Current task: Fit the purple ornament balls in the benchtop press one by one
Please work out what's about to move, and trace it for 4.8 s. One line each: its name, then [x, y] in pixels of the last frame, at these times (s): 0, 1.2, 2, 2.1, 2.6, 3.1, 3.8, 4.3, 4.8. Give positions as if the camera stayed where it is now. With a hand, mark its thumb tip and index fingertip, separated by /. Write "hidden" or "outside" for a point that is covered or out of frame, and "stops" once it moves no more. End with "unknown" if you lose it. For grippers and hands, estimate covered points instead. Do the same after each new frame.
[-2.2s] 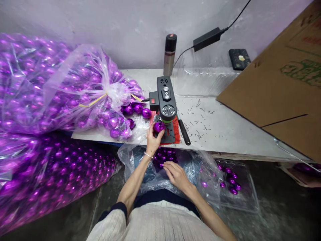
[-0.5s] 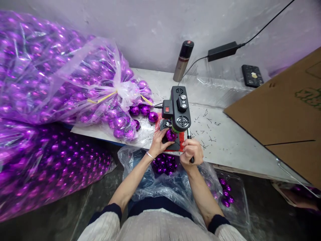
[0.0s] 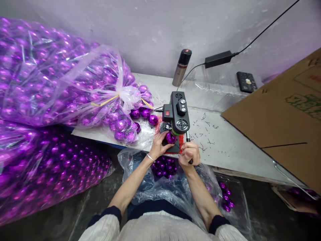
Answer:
black press lever handle: [189, 154] [194, 151] [198, 149] [198, 149] [196, 151] [196, 151] [195, 151] [194, 152] [189, 153]
purple ornament ball: [153, 120] [156, 119] [167, 137] stops
left hand: [174, 144]/[170, 132] [162, 120]/[157, 112] [171, 142]/[165, 131] [172, 144]/[168, 132] [175, 146]/[169, 133] [174, 142]/[168, 130] stops
right hand: [187, 153]/[181, 154] [191, 145]/[185, 152] [195, 140]/[188, 148] [194, 141]/[188, 148] [192, 143]/[186, 150] [192, 143]/[186, 150] [191, 144]/[185, 151] [190, 146]/[184, 151] [187, 150]/[181, 152]

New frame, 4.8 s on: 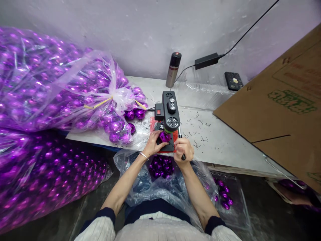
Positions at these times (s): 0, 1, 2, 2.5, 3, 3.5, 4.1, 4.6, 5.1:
black press lever handle: [182, 150] [185, 149] [187, 146] [186, 146] [188, 145] [188, 147] [183, 150] [181, 151] [188, 146]
purple ornament ball: [140, 114] [140, 114] [139, 114] [143, 119] [154, 134] [164, 137] stops
left hand: [168, 143]/[164, 132] [167, 142]/[164, 131] [144, 120]/[145, 113] [143, 116]/[143, 113] [155, 132]/[152, 128] [168, 142]/[162, 130] stops
right hand: [179, 147]/[174, 150] [182, 142]/[175, 147] [182, 138]/[177, 146] [183, 138]/[176, 146] [183, 137]/[177, 146] [183, 139]/[176, 145] [179, 145]/[174, 149] [178, 149]/[173, 150] [183, 139]/[177, 147]

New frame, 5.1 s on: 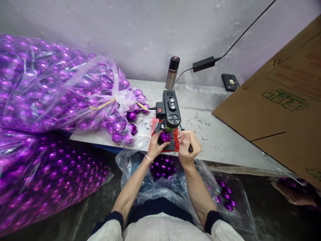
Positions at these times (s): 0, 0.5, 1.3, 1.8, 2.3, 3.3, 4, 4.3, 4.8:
purple ornament ball: [165, 136] [165, 173] hidden hidden hidden hidden hidden hidden hidden
purple ornament ball: [132, 129] [132, 129] [140, 122] [151, 135] [155, 136] [159, 135] [163, 135] [165, 137] [166, 137]
left hand: [169, 143]/[163, 131] [164, 156]/[160, 140] [133, 118]/[138, 121] [149, 133]/[150, 134] [157, 136]/[152, 130] [162, 139]/[157, 131] [166, 140]/[161, 130] [168, 143]/[164, 131] [168, 143]/[164, 132]
right hand: [184, 137]/[178, 145] [183, 137]/[178, 145] [182, 138]/[178, 146] [183, 137]/[178, 145] [185, 130]/[180, 140] [185, 133]/[179, 143] [184, 134]/[178, 142] [184, 135]/[179, 143] [180, 142]/[176, 148]

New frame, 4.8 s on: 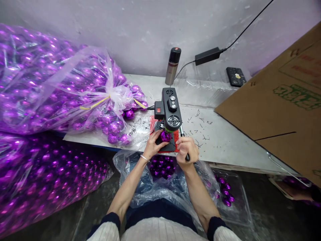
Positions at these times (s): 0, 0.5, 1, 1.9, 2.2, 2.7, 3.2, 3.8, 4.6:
black press lever handle: [186, 150] [183, 151] [181, 151] [188, 148] [187, 148] [187, 148] [193, 143] [193, 145] [189, 148]
purple ornament ball: [129, 114] [129, 114] [129, 114] [127, 115] [131, 114] [149, 131] [156, 136] [164, 136] [166, 136]
left hand: [168, 143]/[164, 130] [168, 142]/[164, 130] [168, 142]/[163, 131] [135, 118]/[135, 110] [138, 119]/[136, 110] [146, 127]/[149, 126] [161, 137]/[156, 129] [167, 140]/[164, 129] [169, 142]/[163, 131]
right hand: [181, 144]/[176, 150] [181, 149]/[175, 151] [180, 149]/[174, 152] [184, 140]/[178, 148] [183, 140]/[177, 148] [183, 140]/[177, 149] [186, 132]/[182, 143] [186, 135]/[180, 144] [183, 142]/[178, 148]

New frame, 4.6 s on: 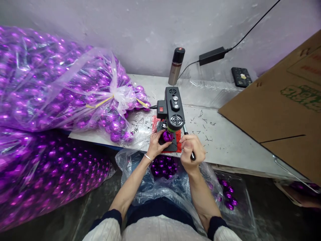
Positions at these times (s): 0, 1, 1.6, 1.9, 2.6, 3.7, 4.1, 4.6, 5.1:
black press lever handle: [191, 149] [190, 150] [189, 149] [187, 149] [188, 149] [192, 148] [186, 150] stops
purple ornament ball: hidden hidden hidden [142, 105] [151, 127] [168, 136] stops
left hand: [171, 142]/[165, 131] [171, 141]/[165, 130] [159, 141]/[159, 131] [147, 107]/[145, 104] [148, 123]/[147, 122] [170, 142]/[165, 130] stops
right hand: [185, 142]/[179, 149] [186, 143]/[179, 149] [185, 142]/[179, 149] [185, 142]/[179, 150] [185, 141]/[179, 149] [186, 140]/[179, 146] [182, 146]/[177, 150] [182, 149]/[177, 151] [182, 150]/[176, 150]

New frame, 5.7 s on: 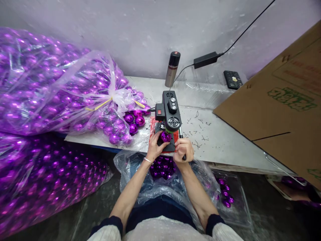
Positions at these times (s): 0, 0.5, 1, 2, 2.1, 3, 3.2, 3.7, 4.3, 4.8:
purple ornament ball: [140, 121] [140, 121] [140, 121] [137, 122] [139, 121] [161, 137] [164, 137] stops
left hand: [169, 142]/[163, 132] [169, 142]/[163, 132] [168, 142]/[163, 132] [146, 128]/[145, 120] [144, 121]/[138, 115] [164, 140]/[158, 131] [167, 142]/[162, 131] [170, 142]/[163, 131] stops
right hand: [181, 147]/[175, 150] [180, 150]/[175, 151] [178, 149]/[173, 151] [184, 141]/[179, 148] [184, 141]/[179, 149] [183, 141]/[178, 148] [184, 141]/[178, 148] [182, 143]/[177, 149] [181, 148]/[175, 151] [180, 150]/[174, 152]

